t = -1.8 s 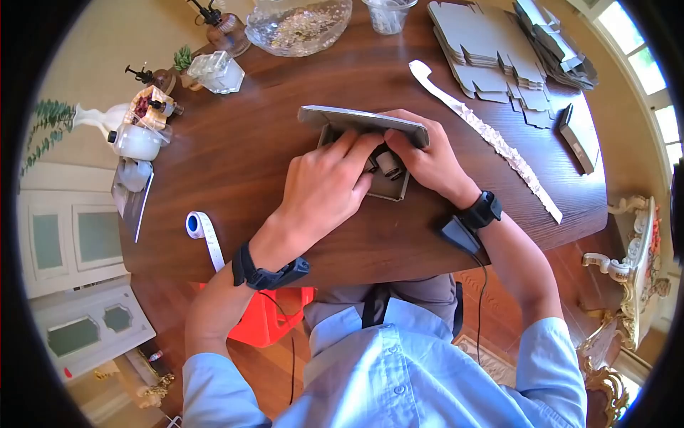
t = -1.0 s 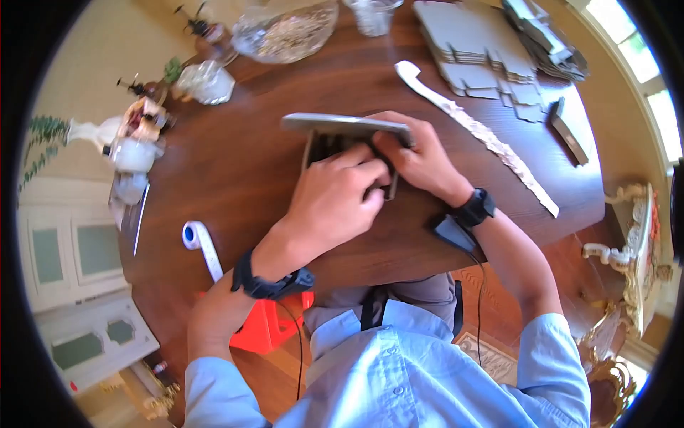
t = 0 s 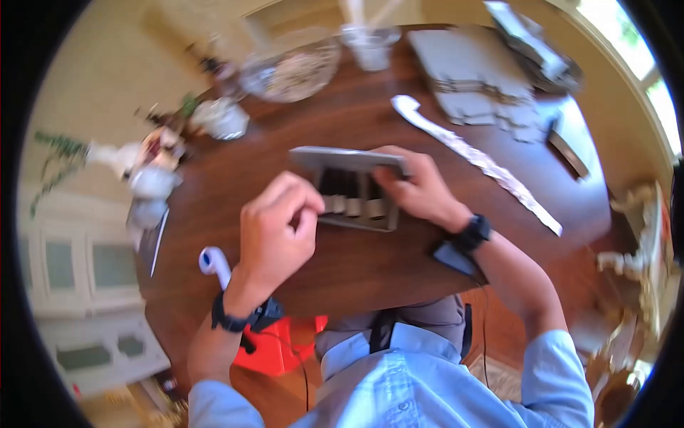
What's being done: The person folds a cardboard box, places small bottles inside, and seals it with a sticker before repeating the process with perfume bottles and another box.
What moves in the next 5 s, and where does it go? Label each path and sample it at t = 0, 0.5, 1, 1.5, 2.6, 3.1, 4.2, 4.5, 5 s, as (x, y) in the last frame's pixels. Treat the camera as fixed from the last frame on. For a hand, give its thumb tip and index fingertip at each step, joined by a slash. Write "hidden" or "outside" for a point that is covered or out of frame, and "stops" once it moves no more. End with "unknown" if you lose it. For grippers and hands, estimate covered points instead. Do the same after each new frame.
grey cardboard box: (351, 189) (355, 182) (359, 186) (359, 186) (359, 186) (359, 186) (359, 186) (363, 185) (370, 188)
small white sticker: hidden hidden hidden (239, 265) (388, 178) (347, 173) (356, 173) (360, 160) (360, 160)
left hand: (303, 203)/(310, 208) (195, 275)/(190, 278) (234, 285)/(227, 283) (233, 278)/(233, 274) (327, 171)/(325, 151) (332, 169)/(332, 164) (336, 175)/(332, 165) (309, 188)/(294, 157) (323, 163)/(326, 162)
right hand: (375, 173)/(365, 162) (389, 180)/(377, 155) (323, 301)/(315, 302) (239, 260)/(246, 257) (400, 187)/(394, 180) (360, 171)/(359, 166) (428, 204)/(421, 172) (423, 184)/(408, 164) (413, 161)/(405, 153)

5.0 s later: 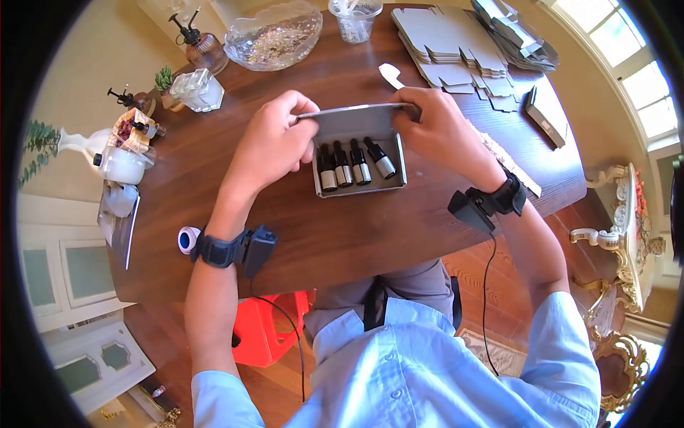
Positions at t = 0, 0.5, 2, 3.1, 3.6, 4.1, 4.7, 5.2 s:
grey cardboard box: (358, 150) (358, 169) (355, 131) (363, 125) (364, 120) (364, 124) (353, 164) (553, 91)
left hand: (313, 121)/(315, 121) (328, 218)/(327, 180) (337, 153)/(332, 111) (344, 143)/(323, 124) (343, 143)/(323, 122) (339, 148)/(328, 122) (341, 183)/(350, 127) (414, 149)/(450, 88)
right hand: (405, 117)/(396, 111) (388, 217)/(389, 157) (371, 129)/(384, 122) (411, 133)/(397, 103) (405, 107)/(412, 103) (382, 81)/(384, 80) (377, 179)/(362, 131) (557, 119)/(567, 87)

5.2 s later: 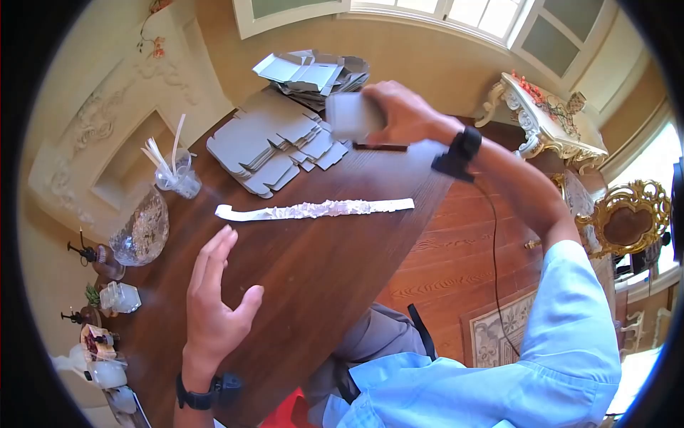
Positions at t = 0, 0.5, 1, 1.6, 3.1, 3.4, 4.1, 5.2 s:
grey cardboard box: (353, 116) (380, 120) (356, 141) stops
bunch of clear glass perfume bottles: (120, 297) (120, 297) (120, 297) (119, 297) (209, 285) stops
left hand: (248, 289)/(235, 233) (219, 334)/(218, 312) (147, 389)/(144, 384) (132, 312)/(113, 297) (194, 345)/(163, 311) (206, 423)/(201, 426) (210, 414)/(207, 406) (199, 407)/(206, 405)
right hand: (371, 138)/(364, 98) (388, 141)/(383, 105) (309, 187)/(284, 169) (138, 313)/(130, 281) (261, 307)/(243, 277) (260, 374)/(254, 371) (205, 407)/(198, 400) (202, 401)/(200, 398)

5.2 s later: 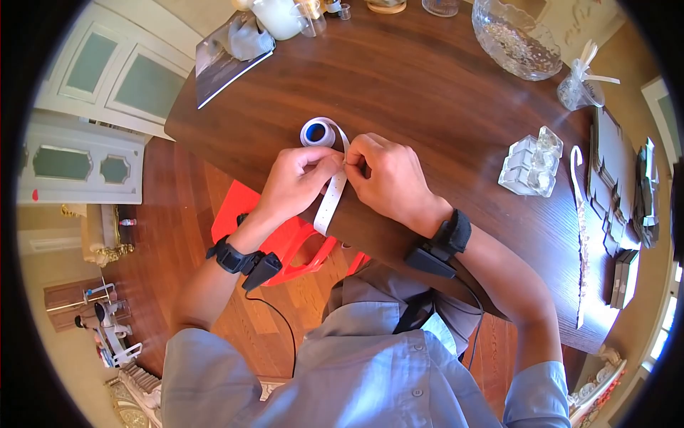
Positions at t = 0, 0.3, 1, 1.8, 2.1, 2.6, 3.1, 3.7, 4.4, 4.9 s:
white label roll with blue core: (316, 135) (318, 134) (334, 134) (328, 136) (328, 136) (328, 136) (319, 136) (311, 140) (329, 147) (329, 147)
small white sticker: (344, 163) (351, 182) (564, 142) (556, 132) hidden hidden hidden hidden hidden hidden
small white sticker: hidden hidden hidden hidden hidden hidden hidden (351, 158) (511, 193) (574, 182)
left hand: (335, 159)/(340, 166) (340, 150)/(341, 165) (363, 144)/(343, 156) (564, 191)/(571, 140) (555, 187)/(559, 138) (540, 160)/(542, 102) (341, 195)/(326, 187) (335, 169)/(348, 160) (489, 204)/(483, 191) (584, 184)/(568, 184)
right hand: (353, 164)/(358, 162) (360, 184)/(364, 180) (571, 143)/(569, 147) (560, 138)/(561, 143) (556, 137)/(564, 140) (565, 210)/(570, 222) (374, 194)/(375, 187) (353, 164)/(352, 156) (517, 212)/(524, 201) (579, 183)/(573, 177)

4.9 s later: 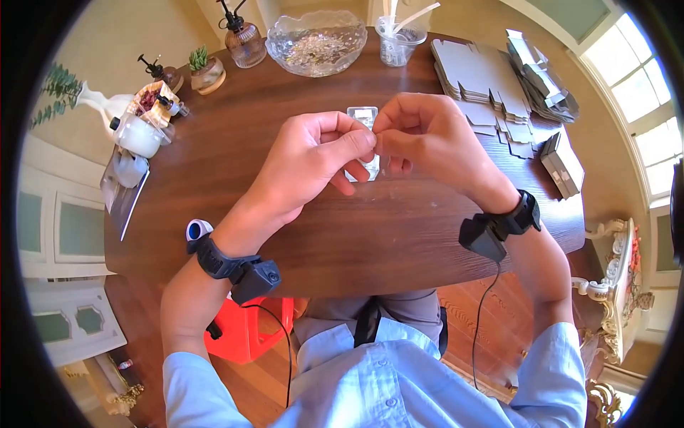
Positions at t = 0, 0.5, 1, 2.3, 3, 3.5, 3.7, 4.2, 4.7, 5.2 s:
white label roll with blue core: (199, 232) (199, 232) (199, 232) (196, 234) (199, 241) (201, 243) (203, 236) (205, 187) (211, 141) (209, 133)
small white sticker: (375, 139) (366, 125) (361, 134) hidden hidden hidden hidden hidden hidden hidden
left hand: (376, 135)/(373, 145) (334, 136)/(338, 131) (344, 145)/(357, 137) (225, 256)/(219, 255) (232, 265)/(236, 255) (196, 252)/(189, 249) (199, 240)/(192, 235) (201, 183)/(201, 180) (206, 138)/(208, 135) (197, 133)/(196, 127)
right hand: (379, 136)/(379, 134) (373, 123)/(378, 129) (372, 125)/(370, 128) (246, 256)/(240, 251) (240, 249)/(239, 247) (255, 249)/(259, 246) (260, 251)/(264, 248) (277, 251)/(281, 250) (284, 249)/(285, 246) (284, 251)/(287, 245)

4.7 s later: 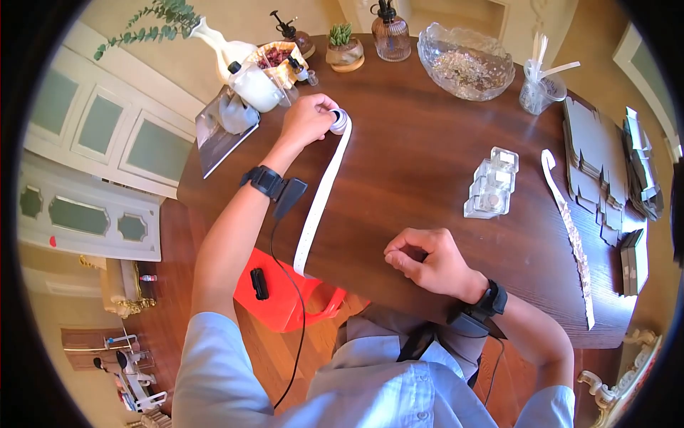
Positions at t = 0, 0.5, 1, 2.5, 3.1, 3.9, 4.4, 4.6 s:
small white sticker: hidden hidden (414, 245) (491, 190) (500, 198) stops
left hand: (334, 116)/(336, 113) (325, 107)/(324, 101) (417, 227)/(424, 220) (489, 197)/(486, 186) (489, 193)/(483, 189) (481, 220)/(497, 162) (497, 224)/(504, 158) (493, 211)/(494, 149)
right hand: (390, 257)/(391, 254) (390, 258)/(393, 254) (414, 256)/(414, 241) (513, 195)/(512, 200) (521, 201)/(526, 206) (486, 216)/(509, 164) (489, 220)/(516, 163) (489, 222)/(526, 159)

